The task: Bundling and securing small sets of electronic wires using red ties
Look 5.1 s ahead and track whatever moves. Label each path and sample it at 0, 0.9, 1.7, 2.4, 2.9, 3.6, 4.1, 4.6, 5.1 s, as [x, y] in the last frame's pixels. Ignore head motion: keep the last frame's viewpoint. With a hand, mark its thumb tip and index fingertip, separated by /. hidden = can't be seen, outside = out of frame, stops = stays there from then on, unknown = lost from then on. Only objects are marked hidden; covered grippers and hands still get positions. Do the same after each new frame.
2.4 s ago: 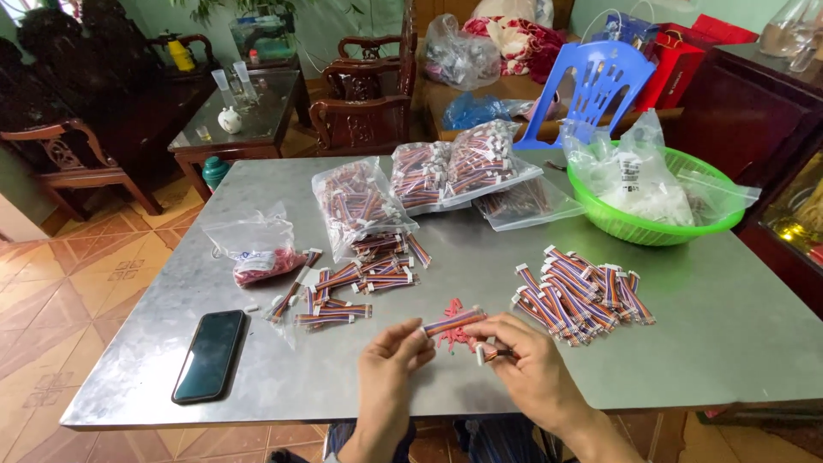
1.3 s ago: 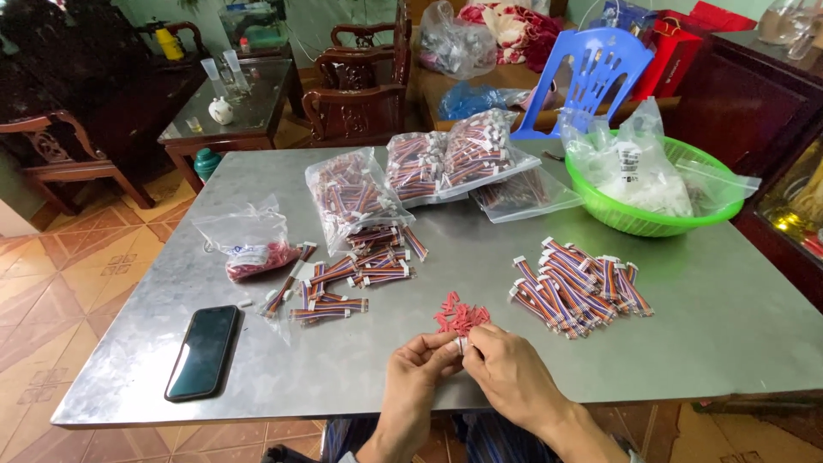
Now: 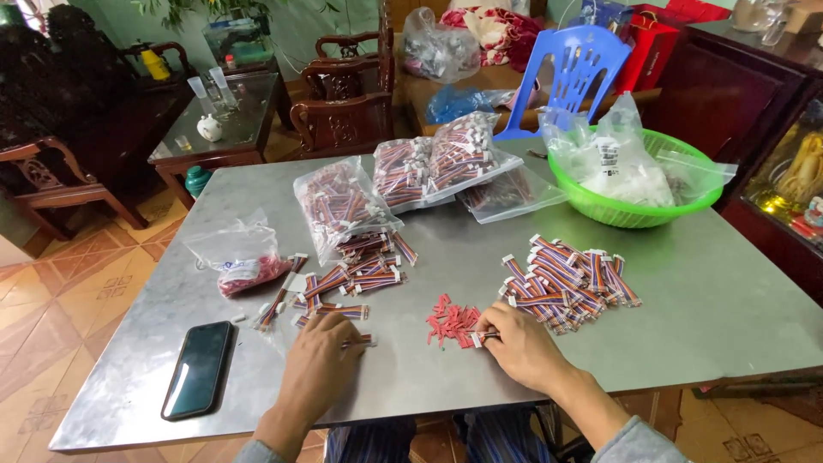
short dark cable with white connector: [484, 337] [491, 339] [468, 342] [456, 341] [516, 309] [498, 317] [473, 352] [456, 361] [458, 349]
multicolored ribbon cable: [350, 340] [426, 307] [451, 343] [448, 339] hidden hidden hidden hidden hidden
multicolored ribbon cable: hidden [320, 328] [320, 328] [320, 328] [323, 328] [382, 318] [448, 336] [445, 348] [450, 346]
left hand: [366, 346]/[360, 344] [401, 311]/[407, 298] [441, 342]/[445, 334] [445, 340]/[448, 334] [303, 342]/[311, 332] [366, 336]/[362, 323] [433, 341]/[435, 325] [444, 346]/[449, 335] [452, 349]/[454, 341]
right hand: [492, 338]/[484, 338] [483, 341]/[472, 317] [464, 350]/[465, 352] [455, 345]/[465, 353] [511, 320]/[506, 312] [500, 317]/[479, 313] [471, 349]/[452, 333] [461, 363]/[434, 330] [464, 350]/[480, 365]

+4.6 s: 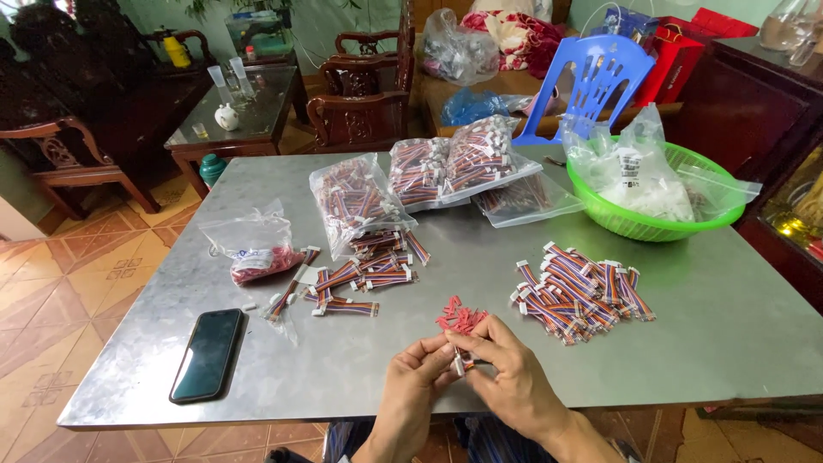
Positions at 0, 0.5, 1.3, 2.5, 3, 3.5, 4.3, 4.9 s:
short dark cable with white connector: [465, 364] [467, 351] [528, 309] [487, 344] [459, 344] [456, 332] [469, 314] [465, 372]
multicolored ribbon cable: hidden hidden hidden [364, 307] [405, 313] stops
left hand: [453, 347]/[459, 337] [461, 352]/[463, 344] [361, 322]/[359, 295] [364, 312]/[361, 308] [396, 335]/[393, 328] [381, 328]/[382, 323] stops
right hand: [470, 366]/[445, 331] [472, 353]/[488, 369] [538, 308]/[547, 319] [478, 355]/[477, 344] [463, 347]/[443, 343] [465, 335]/[451, 330] [469, 316]/[461, 315] [466, 376]/[458, 368]

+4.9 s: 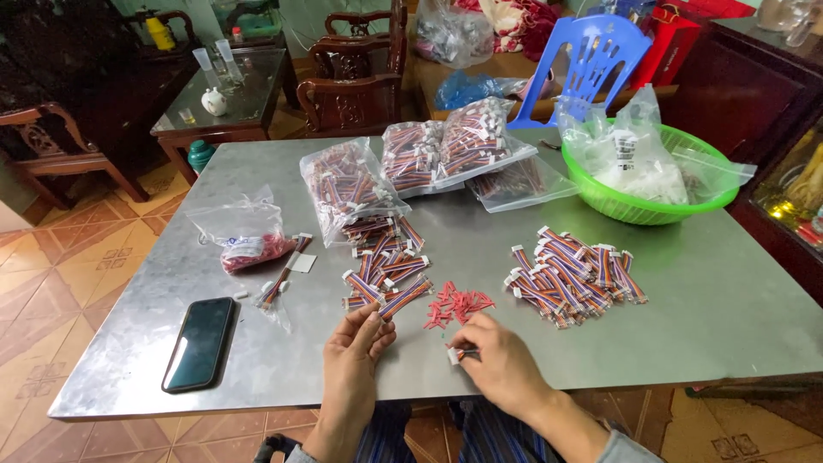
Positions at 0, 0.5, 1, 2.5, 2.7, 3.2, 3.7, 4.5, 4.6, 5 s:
short dark cable with white connector: [460, 354] [472, 351] [463, 348] [533, 282] [551, 273] [491, 303] [509, 290] [467, 345] [464, 348] [467, 333]
multicolored ribbon cable: [404, 298] [442, 320] [449, 336] hidden hidden hidden hidden hidden hidden hidden
multicolored ribbon cable: hidden hidden hidden hidden hidden [340, 289] [430, 308] [453, 334] stops
left hand: [375, 315]/[378, 306] [414, 330]/[415, 319] [440, 333]/[444, 322] [331, 312]/[360, 260] [347, 289]/[359, 275] [337, 293]/[339, 288] [404, 318]/[401, 309] [444, 330]/[447, 320] stops
right hand: [461, 358]/[453, 350] [468, 336]/[447, 325] [470, 349]/[445, 325] [526, 289]/[540, 296] [546, 276]/[564, 279] [499, 306]/[493, 303] [515, 299]/[493, 292] [458, 343]/[448, 322] [465, 345]/[445, 320] [467, 332]/[486, 352]

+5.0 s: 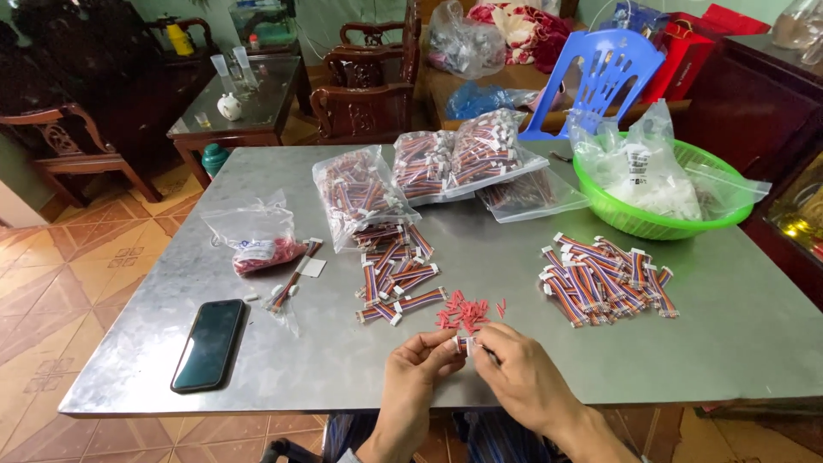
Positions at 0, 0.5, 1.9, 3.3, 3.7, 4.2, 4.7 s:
short dark cable with white connector: [476, 346] hidden [502, 345] hidden [487, 336] [530, 316] [510, 313]
multicolored ribbon cable: [420, 300] [420, 300] [442, 289] [465, 343] [485, 326] hidden hidden
left hand: [453, 342]/[455, 334] [459, 347]/[461, 340] [421, 307]/[419, 298] [464, 345]/[464, 337] [471, 327]/[473, 323] [436, 276]/[434, 269] [414, 267]/[418, 255]
right hand: [476, 344]/[495, 366] [469, 350]/[481, 365] [503, 346]/[483, 341] [475, 348]/[489, 361] [471, 352]/[484, 317] [525, 320]/[515, 313] [522, 316]/[517, 313]

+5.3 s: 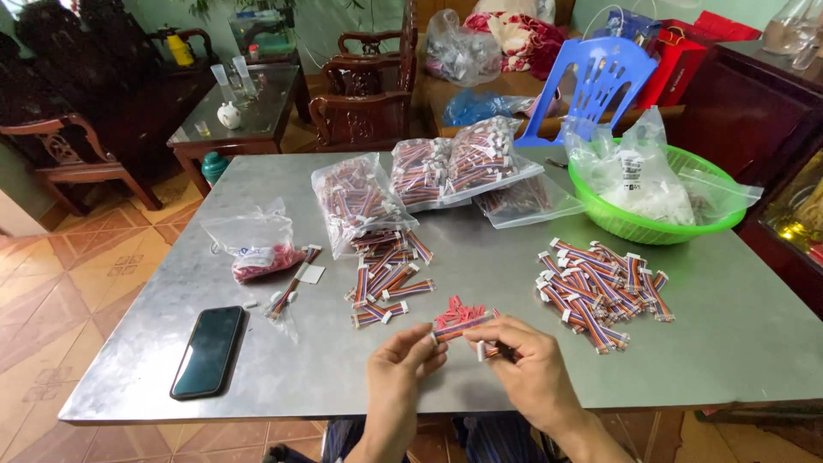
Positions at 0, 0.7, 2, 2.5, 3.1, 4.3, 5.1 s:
short dark cable with white connector: [489, 350] [469, 351] [540, 300] [511, 317] [516, 312] [461, 363] [507, 329]
multicolored ribbon cable: [462, 327] [458, 346] hidden hidden hidden hidden hidden
multicolored ribbon cable: [409, 289] [409, 289] [409, 289] [412, 277] [419, 309] [452, 349] [453, 344]
left hand: [432, 339]/[433, 328] [450, 345]/[452, 336] [388, 303]/[398, 283] [383, 287]/[394, 281] [399, 338]/[400, 326] [445, 346]/[452, 339] [450, 349]/[452, 343]
right hand: [481, 352]/[462, 336] [463, 369]/[459, 345] [536, 310]/[536, 299] [520, 322]/[497, 316] [514, 318]/[517, 318] [460, 361]/[442, 336] [460, 353]/[471, 368]

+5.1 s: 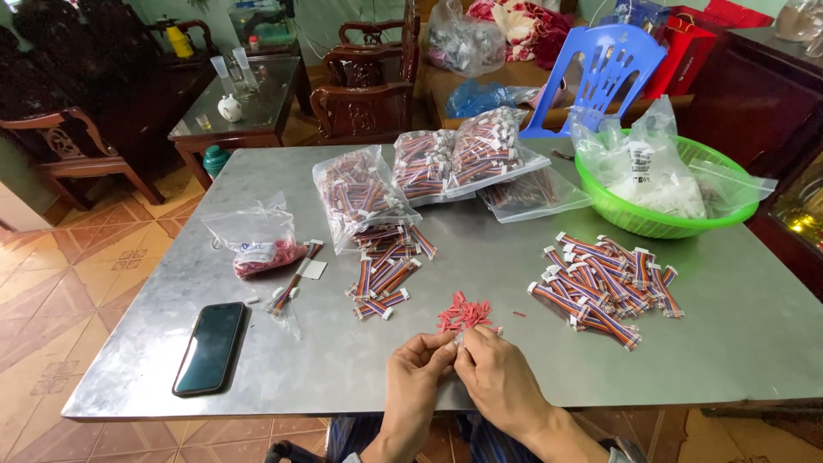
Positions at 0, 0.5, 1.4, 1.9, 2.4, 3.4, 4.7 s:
short dark cable with white connector: [513, 324] [536, 307] [544, 310] [516, 331] [473, 359] hidden [503, 329]
multicolored ribbon cable: hidden hidden hidden [440, 290] [462, 345] [461, 338] hidden
multicolored ribbon cable: hidden hidden hidden hidden [383, 303] [383, 303] [413, 294]
left hand: [456, 345]/[457, 339] [406, 325]/[412, 294] [382, 303]/[390, 298] [409, 300]/[410, 284] [454, 340]/[459, 331] [457, 341]/[457, 334] [389, 285]/[395, 277]
right hand: [466, 348]/[477, 363] [539, 314]/[537, 314] [526, 318]/[535, 315] [509, 339]/[490, 314] [474, 356]/[452, 330] [466, 343]/[477, 356] [510, 330]/[498, 329]

